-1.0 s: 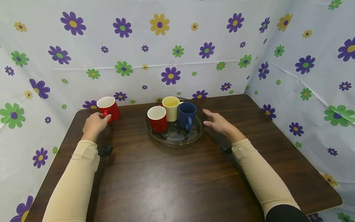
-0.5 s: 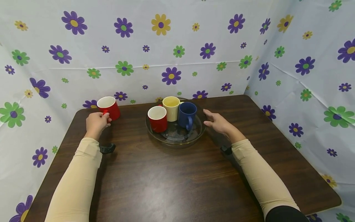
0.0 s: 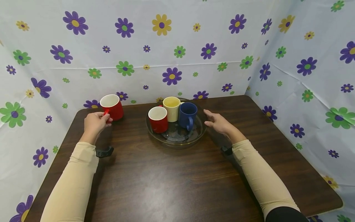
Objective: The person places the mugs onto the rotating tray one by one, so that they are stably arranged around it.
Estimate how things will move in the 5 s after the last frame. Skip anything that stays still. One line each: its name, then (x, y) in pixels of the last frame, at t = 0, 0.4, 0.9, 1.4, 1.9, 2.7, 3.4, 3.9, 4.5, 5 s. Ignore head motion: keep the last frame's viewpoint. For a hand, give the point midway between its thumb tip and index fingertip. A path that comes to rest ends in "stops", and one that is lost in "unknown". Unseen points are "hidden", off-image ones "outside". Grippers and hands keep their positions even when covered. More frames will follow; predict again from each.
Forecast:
red mug with white inside: (112, 107) (118, 101) (128, 99) (140, 101) (158, 109) (177, 123) (179, 125) stops
left hand: (107, 115) (110, 112) (116, 110) (125, 113) (142, 120) (163, 132) (167, 132) stops

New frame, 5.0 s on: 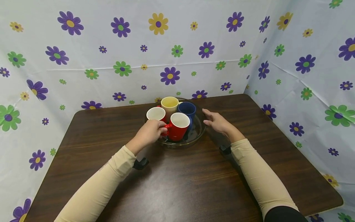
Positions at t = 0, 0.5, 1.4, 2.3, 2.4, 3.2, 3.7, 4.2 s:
left hand: (167, 132) (161, 132) (160, 129) (152, 121) (152, 123) (157, 124) (158, 125) unknown

